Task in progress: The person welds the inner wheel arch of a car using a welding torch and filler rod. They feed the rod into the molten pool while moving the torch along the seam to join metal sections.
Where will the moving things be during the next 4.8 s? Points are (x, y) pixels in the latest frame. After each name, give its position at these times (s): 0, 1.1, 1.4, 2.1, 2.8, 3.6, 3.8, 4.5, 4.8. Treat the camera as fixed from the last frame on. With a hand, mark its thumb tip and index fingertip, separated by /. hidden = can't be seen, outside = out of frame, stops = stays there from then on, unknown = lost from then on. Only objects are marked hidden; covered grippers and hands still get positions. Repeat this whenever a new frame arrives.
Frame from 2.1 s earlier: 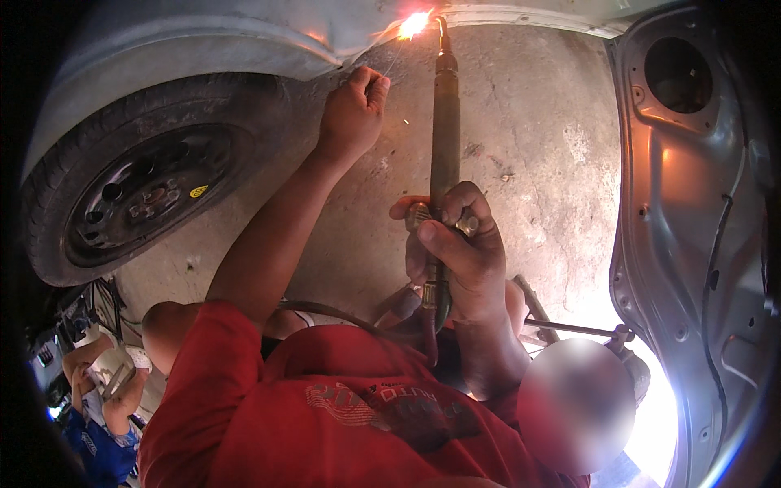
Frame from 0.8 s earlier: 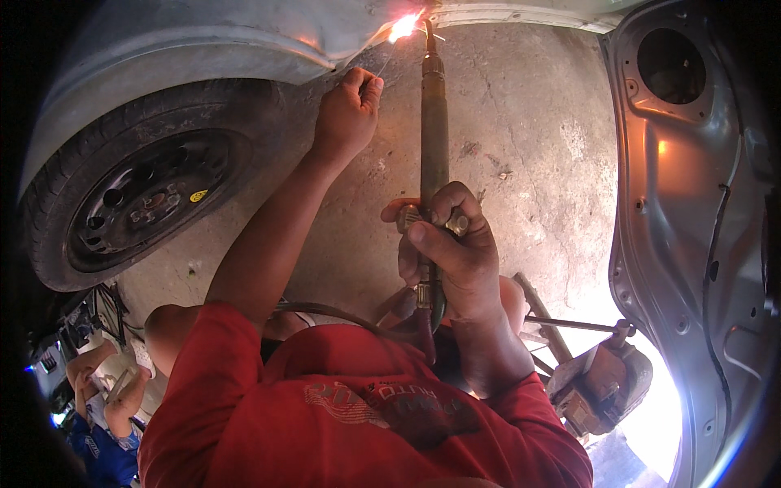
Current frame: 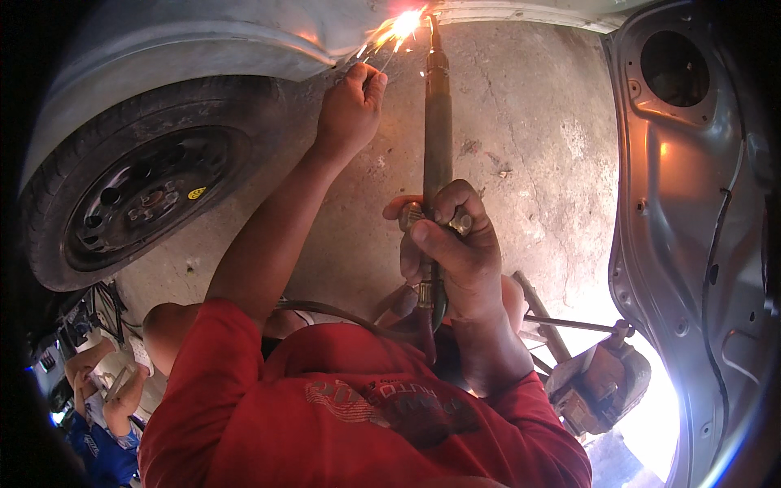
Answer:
brass gas welding torch: (437, 168) (462, 173) (459, 170) (459, 181) (458, 174) (455, 174) (455, 173) (453, 166) (452, 166)
looped metal filler wire: (383, 67) (372, 112) (353, 156) (330, 204) (295, 214) (323, 112) (346, 95) (347, 88) (349, 88)
left hand: (384, 76)/(375, 82) (372, 121)/(379, 115) (368, 134)/(375, 125) (335, 209)/(336, 200) (310, 196)/(300, 203) (309, 137)/(310, 99) (333, 110)/(338, 77) (334, 106)/(339, 72) (336, 106)/(343, 71)
right hand: (419, 224)/(442, 217) (437, 203)/(452, 204) (429, 202)/(444, 198) (428, 206)/(444, 205) (427, 212)/(446, 208) (426, 225)/(448, 216) (429, 229)/(453, 216) (429, 217)/(450, 208) (427, 215)/(449, 207)

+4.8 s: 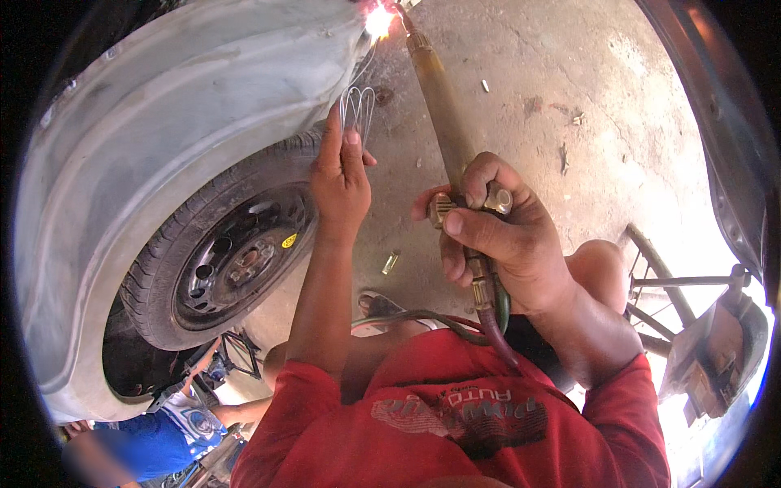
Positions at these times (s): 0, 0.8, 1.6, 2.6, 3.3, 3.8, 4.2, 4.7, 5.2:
looped metal filler wire: (358, 112) (361, 110) (362, 108) (364, 106) (365, 105) stops
left hand: (354, 133)/(344, 100) (357, 130)/(345, 96) (358, 129)/(349, 96) (361, 127)/(353, 97) (362, 126)/(353, 95) stops

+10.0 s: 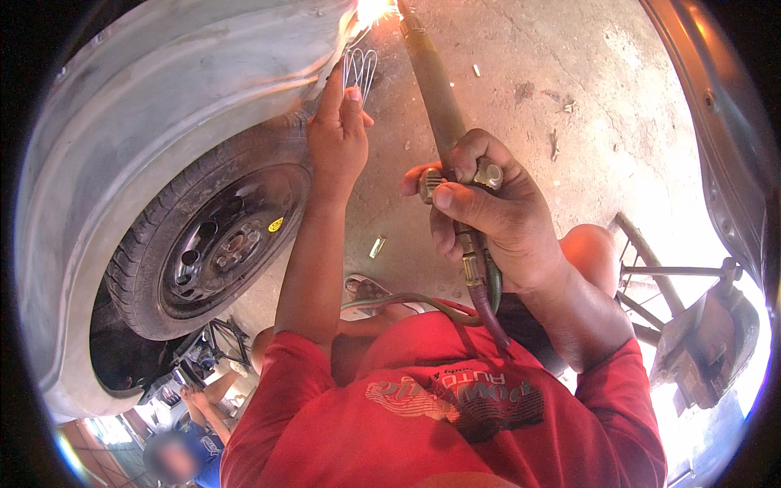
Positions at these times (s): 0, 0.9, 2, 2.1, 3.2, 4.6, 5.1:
brass gas welding torch: (448, 129) (448, 129) (460, 161) (463, 160) (478, 143) stops
left hand: (356, 90)/(347, 64) (357, 90)/(347, 62) (346, 105)/(345, 80) (344, 106)/(345, 80) (357, 99)/(361, 76) (351, 99)/(351, 75) (355, 96)/(355, 72)
right hand: (441, 187)/(464, 175) (440, 186)/(462, 174) (470, 182)/(467, 177) (474, 181)/(471, 177) (490, 172)/(483, 170) (479, 171)/(483, 162) (476, 170)/(479, 163)

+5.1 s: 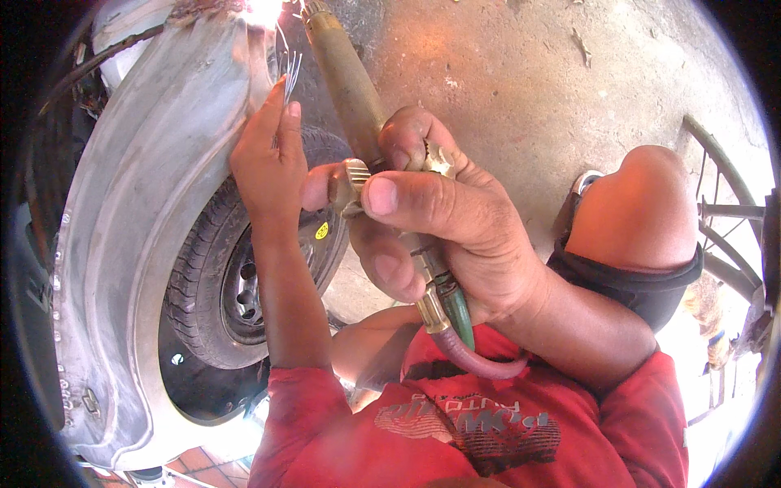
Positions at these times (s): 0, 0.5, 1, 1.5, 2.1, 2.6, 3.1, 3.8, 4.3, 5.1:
brass gas welding torch: (365, 134) (362, 134) (359, 137) (362, 137) (351, 140) (345, 146) (345, 144) (346, 145) (347, 143) (353, 138)
left hand: (294, 108)/(283, 84) (294, 104)/(284, 79) (293, 102)/(284, 80) (295, 99)/(284, 77) (294, 99)/(285, 78) (291, 99)/(283, 77) (291, 97)/(282, 75) (292, 95)/(282, 75) stops
right hand: (376, 184)/(403, 153) (374, 186)/(402, 157) (365, 193)/(398, 165) (351, 202)/(388, 168) (334, 229)/(359, 207) (334, 235)/(364, 201) (334, 235)/(362, 204) (336, 236)/(365, 201) (336, 229)/(369, 200) (340, 221)/(373, 187)

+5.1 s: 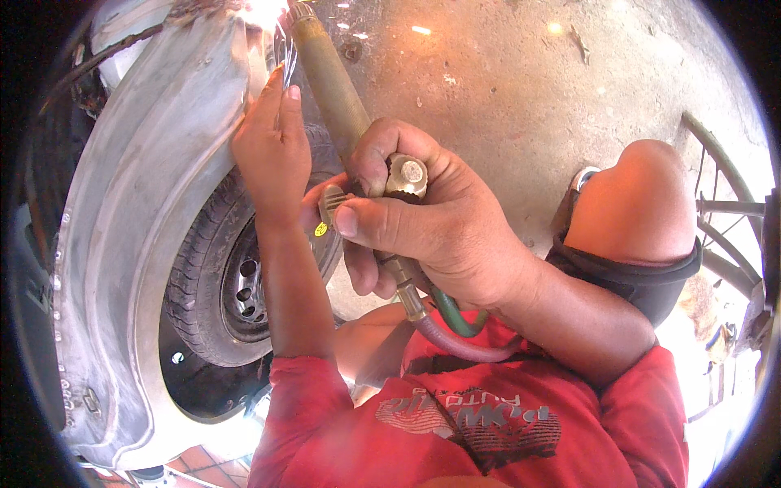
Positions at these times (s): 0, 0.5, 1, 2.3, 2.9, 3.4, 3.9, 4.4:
brass gas welding torch: (351, 134) (352, 132) (352, 132) (352, 135) (402, 119) (395, 89) (389, 109) (407, 106)
looped metal filler wire: (287, 61) (289, 62) (290, 62) (290, 71) (271, 111) (250, 113) (242, 112) (336, 130)
left hand: (293, 89)/(283, 69) (294, 88)/(284, 68) (297, 87)/(286, 67) (298, 96)/(287, 77) (280, 145)/(275, 121) (262, 150)/(258, 124) (255, 147)/(254, 120) (338, 142)/(323, 119)
right hand: (339, 216)/(371, 182) (337, 217)/(374, 183) (338, 214)/(371, 181) (342, 222)/(366, 195) (392, 178)/(408, 165) (409, 170)/(430, 156) (409, 189)/(421, 171) (433, 170)/(449, 149)

